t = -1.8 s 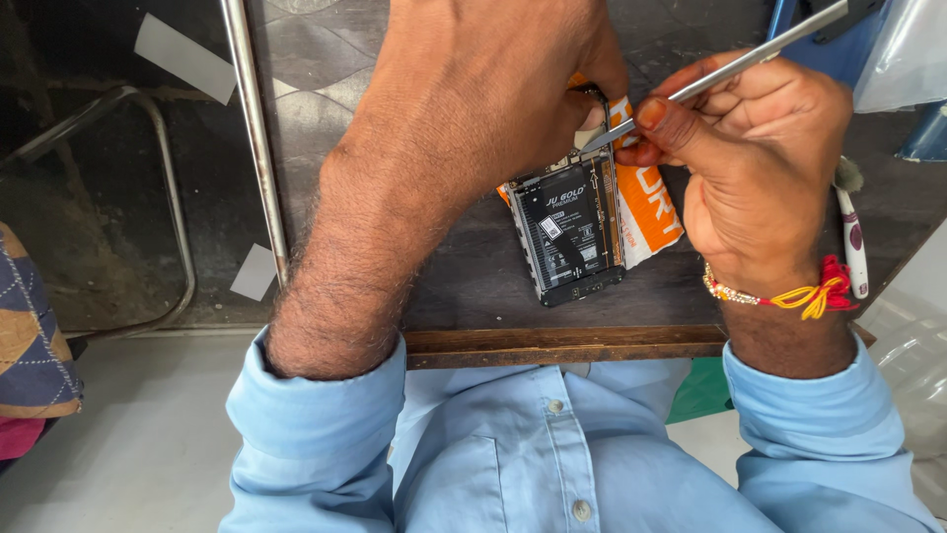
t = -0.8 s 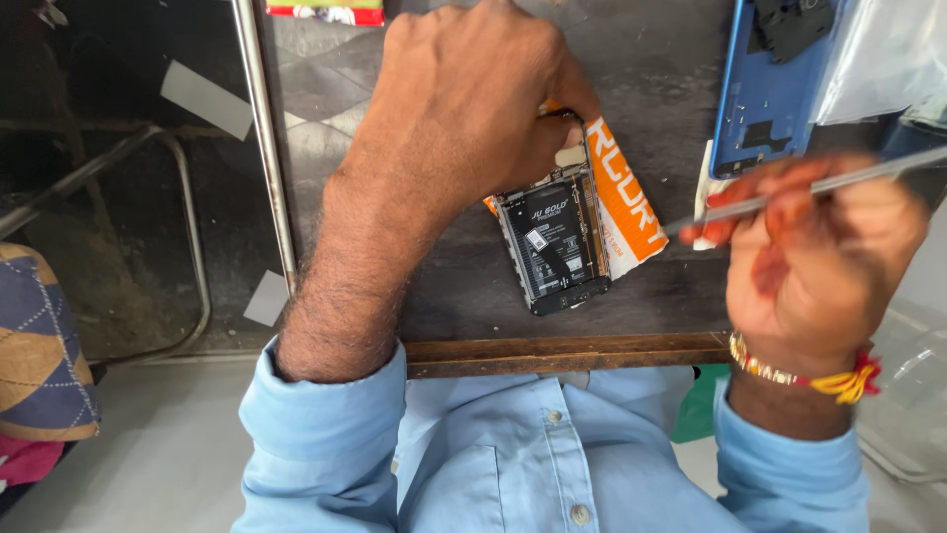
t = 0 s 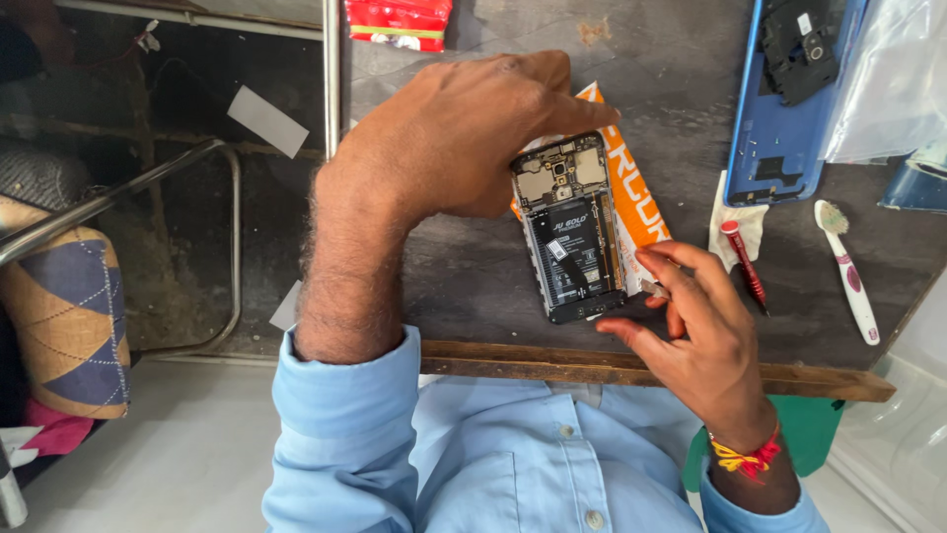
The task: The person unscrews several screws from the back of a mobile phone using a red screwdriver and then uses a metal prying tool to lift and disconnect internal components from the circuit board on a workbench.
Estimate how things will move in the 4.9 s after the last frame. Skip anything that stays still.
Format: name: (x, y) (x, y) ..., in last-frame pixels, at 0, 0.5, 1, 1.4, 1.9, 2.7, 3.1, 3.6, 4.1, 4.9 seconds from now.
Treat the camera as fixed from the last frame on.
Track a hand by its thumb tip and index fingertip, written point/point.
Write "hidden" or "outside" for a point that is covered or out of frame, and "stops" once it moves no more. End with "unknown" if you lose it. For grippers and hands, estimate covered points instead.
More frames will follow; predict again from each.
opened mobile phone: (571, 227) (570, 217) (567, 204) (569, 203) (585, 196) (571, 178) (565, 175) (560, 176) (562, 172) hidden
metal prying tool: (658, 289) (663, 268) (668, 257) (848, 247) (794, 246) (777, 240) stops
red screwdriver: (746, 265) (746, 265) (746, 265) (746, 265) (746, 265) (744, 265) (802, 282) (647, 295) (636, 289) (556, 285)
left hand: (533, 178)/(608, 115) (504, 175)/(608, 113) (498, 172)/(601, 106) (498, 193)/(597, 110) (509, 203)/(615, 105) (493, 186)/(592, 83) (495, 194)/(589, 96) (509, 190)/(574, 99) (510, 180)/(574, 92) unknown
right hand: (606, 325)/(643, 255) (626, 294)/(653, 249) (626, 283)/(655, 245) (827, 269)/(813, 245) (788, 261)/(808, 259) (747, 277)/(766, 264) (760, 300)/(848, 252) (651, 305)/(711, 281) (641, 300)/(695, 282) (601, 294)/(602, 285)

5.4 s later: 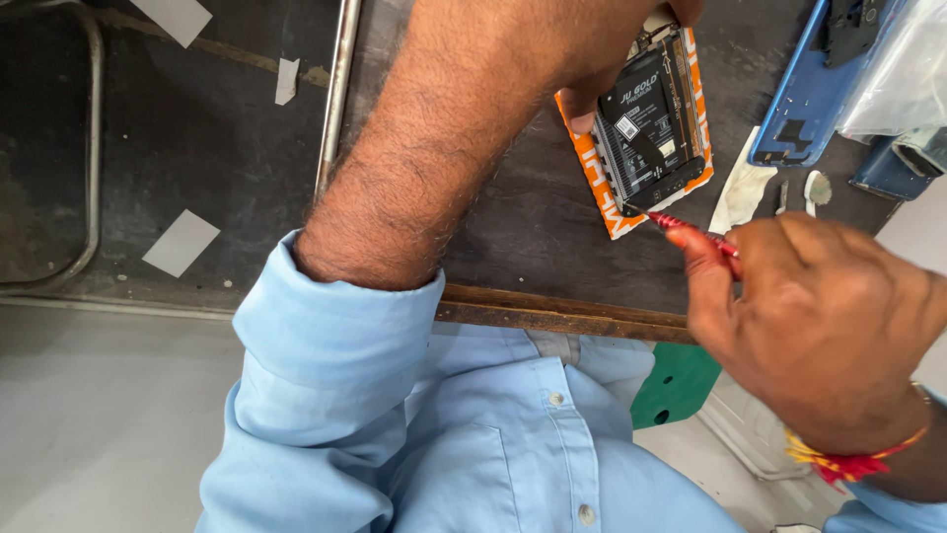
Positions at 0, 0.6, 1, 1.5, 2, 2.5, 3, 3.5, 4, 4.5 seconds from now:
opened mobile phone: hidden (659, 101) (658, 101) (673, 102) (679, 102) (687, 102) (672, 105) (780, 32) stops
red screwdriver: (695, 235) (683, 227) (687, 228) (709, 226) (723, 226) (717, 230) (693, 227) (769, 231) (811, 249) (803, 282)
right hand: (687, 242)/(754, 269) (732, 276)/(710, 240) (717, 288)/(728, 247) (704, 262)/(752, 245) (720, 262)/(759, 235) (730, 272)/(755, 227) (717, 260)/(732, 232) (782, 245)/(828, 225) (848, 260)/(887, 244) (832, 294)/(843, 293)

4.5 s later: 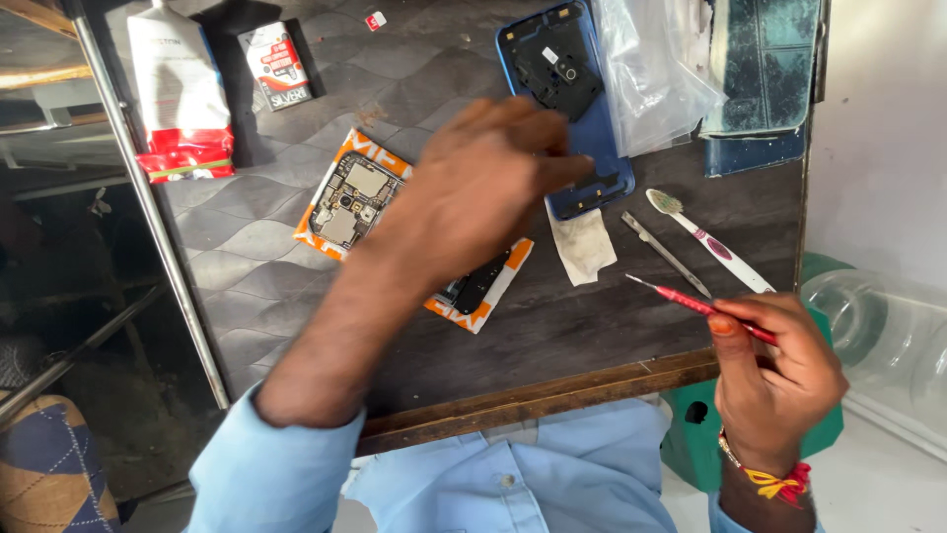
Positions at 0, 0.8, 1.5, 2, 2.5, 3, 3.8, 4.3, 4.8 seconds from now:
opened mobile phone: (388, 219) (393, 215) (381, 204) (361, 207) (351, 214) (361, 211) (360, 210) (360, 210) (367, 207)
red screwdriver: (703, 308) (540, 334) (516, 326) (505, 320) (515, 317) (512, 299) (490, 306) (502, 303) (489, 309)
left hand: (550, 181)/(581, 163) (473, 245)/(464, 247) (463, 236)/(455, 241) (476, 220)/(469, 221) (466, 217)/(459, 224) (484, 214)/(474, 221) (478, 213)/(465, 230) (477, 213)/(467, 226) (484, 223)/(476, 233)
right hand: (717, 317)/(732, 311) (543, 352)/(567, 334) (515, 333)/(532, 325) (511, 340)/(531, 331) (527, 350)/(541, 321) (550, 333)/(508, 300) (515, 339)/(495, 294) (527, 335)/(507, 285) (518, 355)/(502, 307)

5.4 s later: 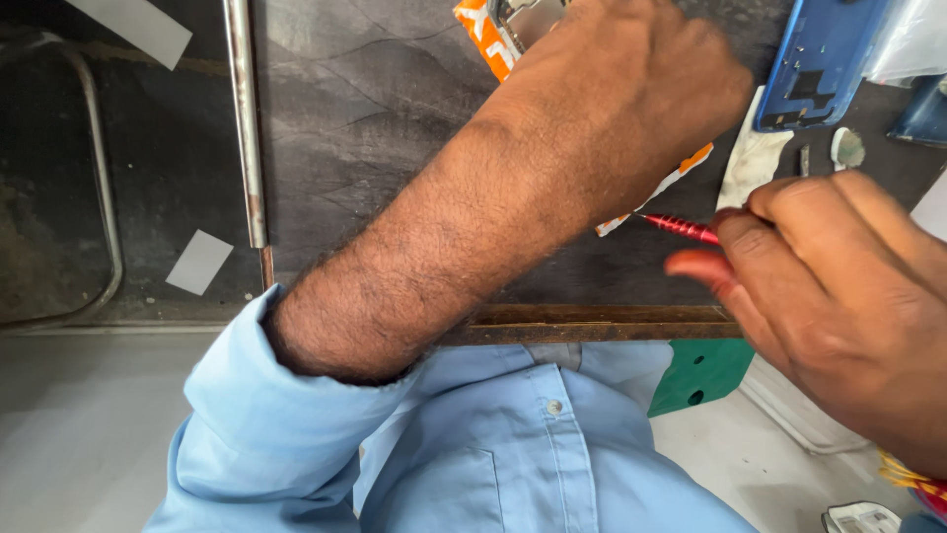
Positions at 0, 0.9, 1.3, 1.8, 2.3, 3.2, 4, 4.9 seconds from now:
opened mobile phone: (533, 21) (539, 20) (545, 19) (544, 16) (542, 20) (541, 23) (587, 20) (615, 105)
red screwdriver: (698, 232) (677, 241) (688, 244) (687, 238) (686, 242) (683, 244) (719, 240) (792, 285)
left hand: (663, 88)/(651, 94) (676, 93)/(657, 103) (649, 122)/(644, 118) (629, 129)/(643, 114) (658, 117)/(653, 127) (677, 87)/(640, 104) (666, 213)/(704, 158) (799, 69)/(790, 47)
right hand: (701, 274)/(720, 218) (720, 292)/(685, 253) (750, 291)/(709, 252) (708, 273)/(706, 243) (716, 281)/(708, 252) (715, 285)/(701, 253) (743, 277)/(754, 251) (780, 291)/(808, 289)

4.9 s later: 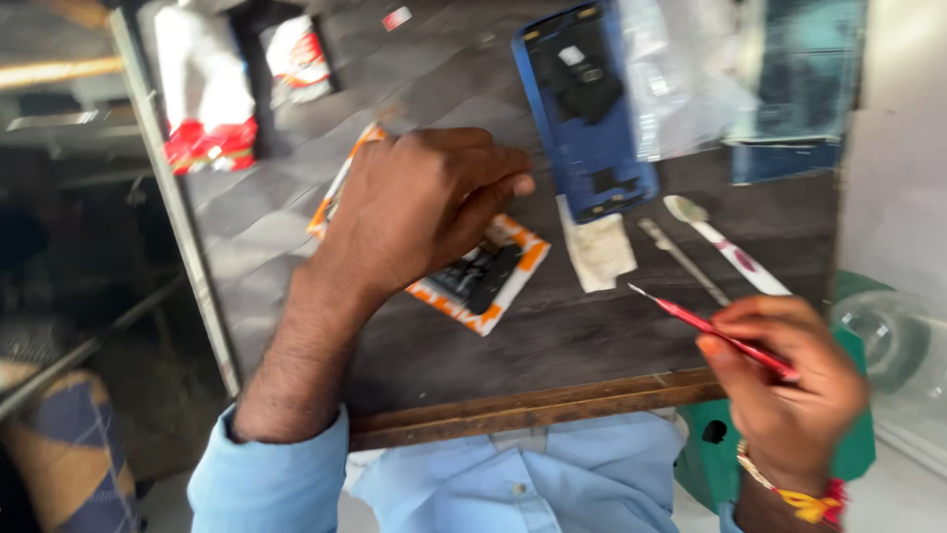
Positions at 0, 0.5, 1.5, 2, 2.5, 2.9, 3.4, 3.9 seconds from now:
opened mobile phone: (436, 264) (436, 264) (401, 186) (397, 178) stops
red screwdriver: (713, 332) (665, 320) (539, 297) (568, 293) (511, 289) (512, 289) (528, 282) (535, 283)
left hand: (519, 189)/(517, 175) (477, 241)/(482, 233) (479, 246)/(473, 241) (483, 235)/(481, 231) (487, 232)/(483, 221) (479, 231)/(476, 228) (485, 232)/(481, 227) (487, 224)/(481, 220)
right hand: (704, 339)/(728, 333) (746, 367)/(732, 309) (561, 324)/(584, 287) (559, 302)/(593, 299) (532, 325)/(530, 294) (529, 323)/(530, 283) (541, 308)/(543, 276) (546, 312)/(549, 273)

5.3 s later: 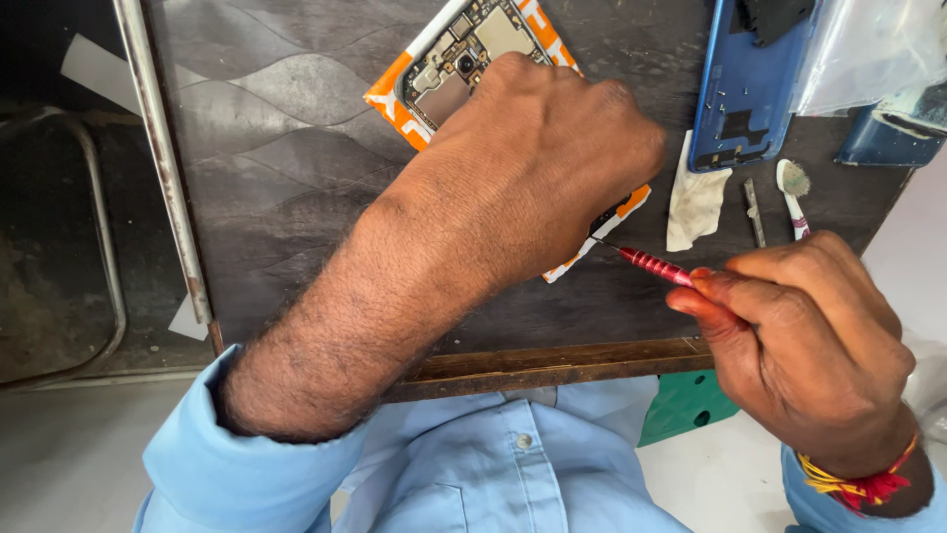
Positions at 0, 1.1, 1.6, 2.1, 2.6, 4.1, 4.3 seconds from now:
opened mobile phone: (481, 71) (495, 114) (495, 114) (495, 114) (495, 114) (517, 94) (518, 92)
red screwdriver: (676, 275) (703, 273) (760, 320) (724, 316) (734, 311) (701, 270) (699, 262)
left hand: (603, 171)/(609, 159) (619, 215)/(622, 192) (733, 192)/(751, 186) (743, 314)/(771, 275) (781, 497)/(770, 486) (626, 201)/(647, 166) (623, 195)/(641, 164)
right hand: (664, 299)/(721, 284) (693, 287)/(754, 274) (768, 322)/(783, 323) (734, 321)/(746, 325) (753, 321)/(754, 319) (700, 276)/(741, 284) (702, 273)/(738, 279)

